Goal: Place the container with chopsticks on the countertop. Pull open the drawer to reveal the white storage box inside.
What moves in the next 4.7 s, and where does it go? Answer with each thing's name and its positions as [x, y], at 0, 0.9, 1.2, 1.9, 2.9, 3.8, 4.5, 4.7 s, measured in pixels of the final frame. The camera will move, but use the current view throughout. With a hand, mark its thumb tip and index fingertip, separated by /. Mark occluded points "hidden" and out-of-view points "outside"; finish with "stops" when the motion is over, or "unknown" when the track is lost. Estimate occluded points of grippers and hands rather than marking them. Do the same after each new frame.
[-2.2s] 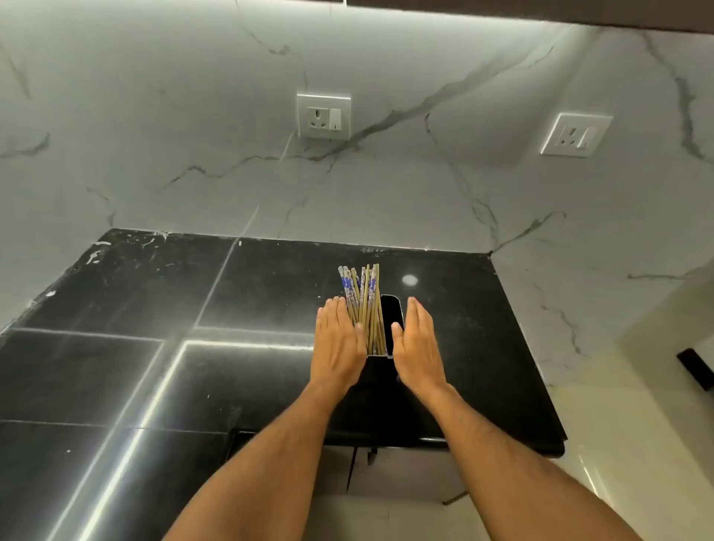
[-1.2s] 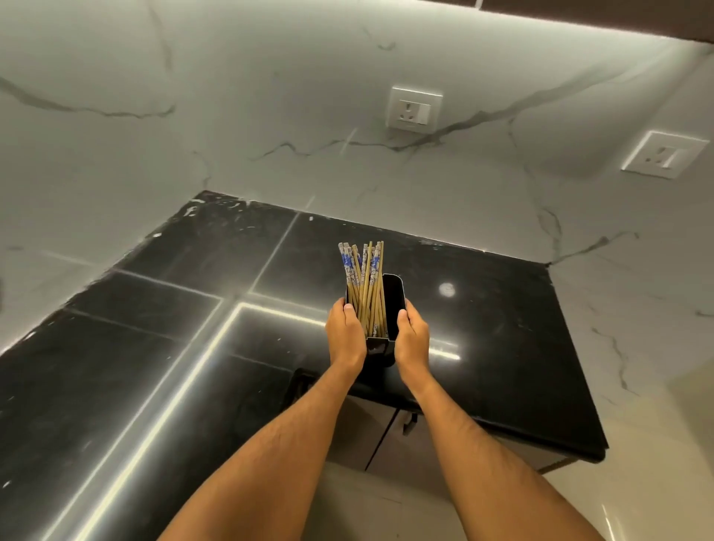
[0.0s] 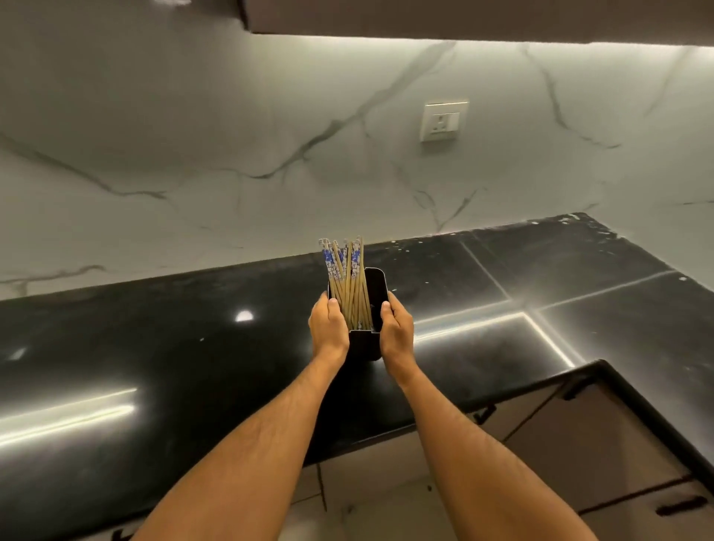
black chopstick container: [361, 318] [143, 379] [128, 386] [120, 398] stops
brown-fronted drawer with white interior: hidden [120, 535] [120, 535] [120, 535] [155, 520] outside outside outside
left hand: [330, 296]/[343, 293] [93, 369]/[118, 359] [76, 376]/[102, 366] [59, 401]/[51, 383] outside outside outside outside
right hand: [386, 303]/[370, 295] [157, 362]/[135, 356] [140, 368]/[125, 357] [137, 393]/[165, 362] outside/[165, 539] outside outside outside

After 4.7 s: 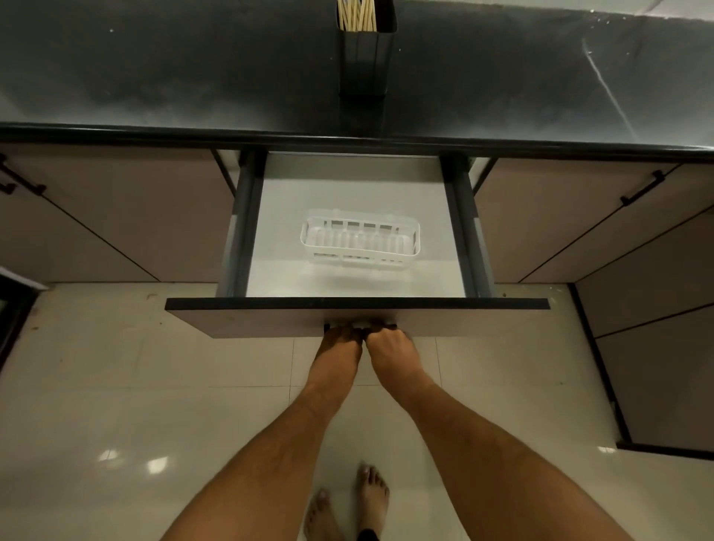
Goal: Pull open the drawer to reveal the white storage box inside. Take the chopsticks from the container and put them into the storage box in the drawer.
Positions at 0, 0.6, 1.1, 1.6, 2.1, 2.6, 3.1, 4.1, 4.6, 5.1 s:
left hand: [362, 349]/[359, 347] [360, 374]/[360, 357] [366, 358]/[359, 327] [356, 254]/[334, 200] [373, 47]/outside outside outside outside outside outside
right hand: [371, 345]/[368, 340] [372, 372]/[363, 362] [388, 346]/[392, 319] [384, 259]/[417, 206] [411, 67]/[446, 12] outside outside outside outside outside

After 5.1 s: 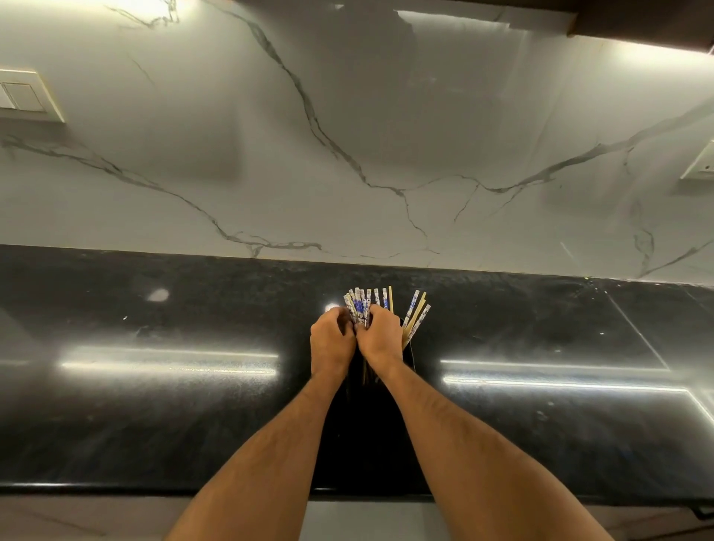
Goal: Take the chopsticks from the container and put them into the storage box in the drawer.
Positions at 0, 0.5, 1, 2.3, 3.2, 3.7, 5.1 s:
bunch of blue-patterned wooden chopsticks: [364, 327] [369, 325] [392, 312] [430, 348] [407, 378] [434, 407] outside
left hand: [347, 322]/[349, 313] [350, 321]/[358, 306] [387, 313]/[393, 302] [436, 350]/[434, 359] [434, 381]/[431, 384] [419, 415]/[424, 418] outside
right hand: [359, 322]/[360, 322] [367, 316]/[371, 314] [398, 280]/[395, 276] [559, 257]/[515, 254] [458, 388]/[452, 384] [471, 413]/[459, 396] outside

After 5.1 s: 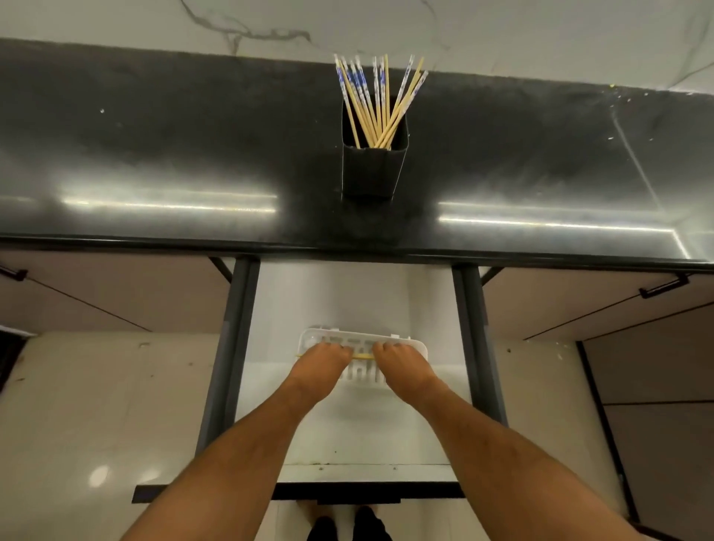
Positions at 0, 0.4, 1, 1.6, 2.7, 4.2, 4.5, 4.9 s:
white slotted storage box: [363, 355] [363, 355] [363, 355] [363, 355] [362, 367] [360, 372] hidden hidden
bunch of blue-patterned wooden chopsticks: [361, 356] [364, 356] [363, 363] [364, 376] [359, 382] [359, 382] hidden hidden
left hand: [340, 358]/[341, 359] [340, 359]/[350, 354] [338, 355]/[346, 354] [337, 355]/[339, 358] [292, 347]/[295, 364] [350, 178]/[338, 156] [362, 114]/[360, 112] [343, 93]/[346, 104]
right hand: [394, 361]/[383, 352] [390, 362]/[383, 349] [395, 368]/[388, 363] [391, 370]/[387, 367] [429, 344]/[421, 360] [403, 179]/[426, 152] [393, 100]/[401, 87] [362, 87]/[364, 79]

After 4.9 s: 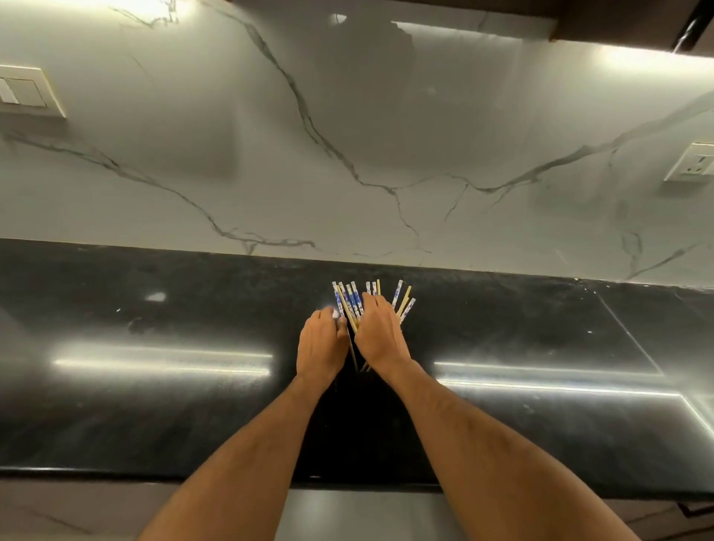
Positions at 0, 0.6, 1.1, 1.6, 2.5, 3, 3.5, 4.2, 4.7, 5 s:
bunch of blue-patterned wooden chopsticks: [356, 318] [355, 316] [355, 314] [364, 313] [390, 295] [391, 311] [396, 305] [402, 286] [406, 333] [395, 358]
single blue-patterned wooden chopstick: hidden hidden hidden [343, 316] [316, 360] [329, 345] [350, 335] [344, 364] stops
left hand: [339, 317]/[341, 325] [342, 316]/[352, 316] [344, 311]/[344, 319] [353, 305]/[353, 304] [390, 305]/[401, 313] [372, 345]/[383, 346] [382, 354]/[378, 357] [407, 296]/[416, 298] [410, 340]/[423, 341] [402, 365]/[414, 368]
right hand: [356, 314]/[358, 305] [349, 312]/[351, 299] [353, 312]/[352, 309] [356, 303]/[362, 292] [397, 266]/[399, 253] [391, 288]/[394, 277] [396, 281]/[397, 274] [410, 254]/[412, 241] [425, 262]/[425, 267] [447, 247]/[443, 247]

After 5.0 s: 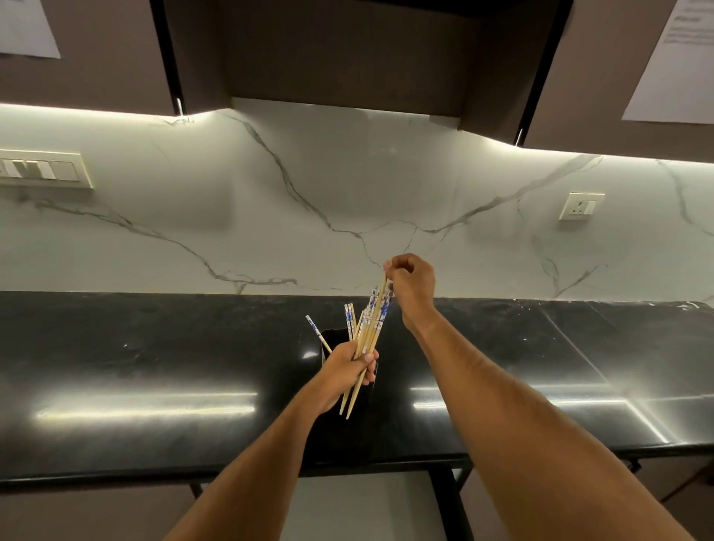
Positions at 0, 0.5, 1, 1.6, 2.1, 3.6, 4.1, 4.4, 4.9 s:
bunch of blue-patterned wooden chopsticks: [363, 350] [337, 338] [336, 320] [350, 327] [361, 377] [366, 395] [363, 407] [351, 421] [349, 498]
single blue-patterned wooden chopstick: [376, 322] [369, 266] [341, 323] hidden hidden hidden hidden hidden hidden
left hand: [367, 355]/[377, 357] [341, 332]/[349, 330] [340, 315]/[348, 312] [354, 324]/[363, 319] [367, 380]/[377, 381] [372, 403]/[383, 403] [369, 414]/[378, 413] [348, 430]/[350, 427] [339, 514]/[350, 496]
right hand: [391, 268]/[388, 268] [416, 254]/[416, 252] [372, 349]/[369, 342] [361, 368]/[358, 367] [377, 323]/[388, 283] [381, 344]/[379, 311] [383, 357]/[379, 332] [376, 391]/[382, 344] [375, 505]/[369, 505]

